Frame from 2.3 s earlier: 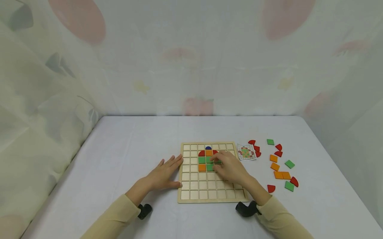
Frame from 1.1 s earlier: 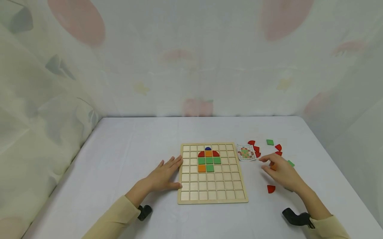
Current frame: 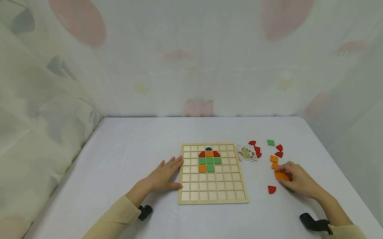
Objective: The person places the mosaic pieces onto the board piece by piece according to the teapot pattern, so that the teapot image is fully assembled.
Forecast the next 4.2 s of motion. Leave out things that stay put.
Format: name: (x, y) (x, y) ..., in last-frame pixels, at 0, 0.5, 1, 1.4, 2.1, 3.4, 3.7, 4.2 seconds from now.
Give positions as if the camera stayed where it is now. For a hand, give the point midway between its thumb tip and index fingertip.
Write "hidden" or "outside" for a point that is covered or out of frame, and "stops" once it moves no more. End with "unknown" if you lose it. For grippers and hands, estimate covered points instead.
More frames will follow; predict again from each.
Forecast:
orange square tile: (279, 176) (279, 175) (272, 171) (260, 169) (232, 168) (219, 168) stops
right hand: (274, 178) (274, 177) (267, 174) (255, 171) (227, 170) (214, 170) (213, 170) (218, 167)

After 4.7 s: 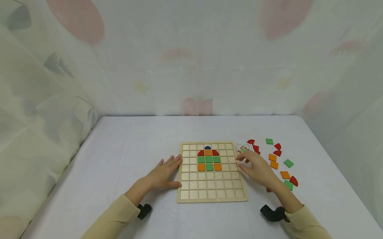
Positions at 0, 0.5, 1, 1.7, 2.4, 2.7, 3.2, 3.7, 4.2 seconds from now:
green square tile: (288, 163) (288, 163) (288, 163) (289, 163) (288, 163) (284, 162) (270, 159) (253, 160) (232, 162)
right hand: (234, 163) (263, 161) (279, 161) (285, 165) (285, 165) (280, 164) (266, 162) (249, 162) (227, 165)

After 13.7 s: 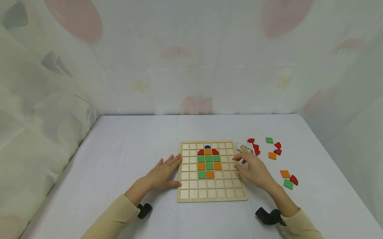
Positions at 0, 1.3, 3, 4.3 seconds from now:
green square tile: (288, 184) (288, 184) (283, 178) (229, 170)

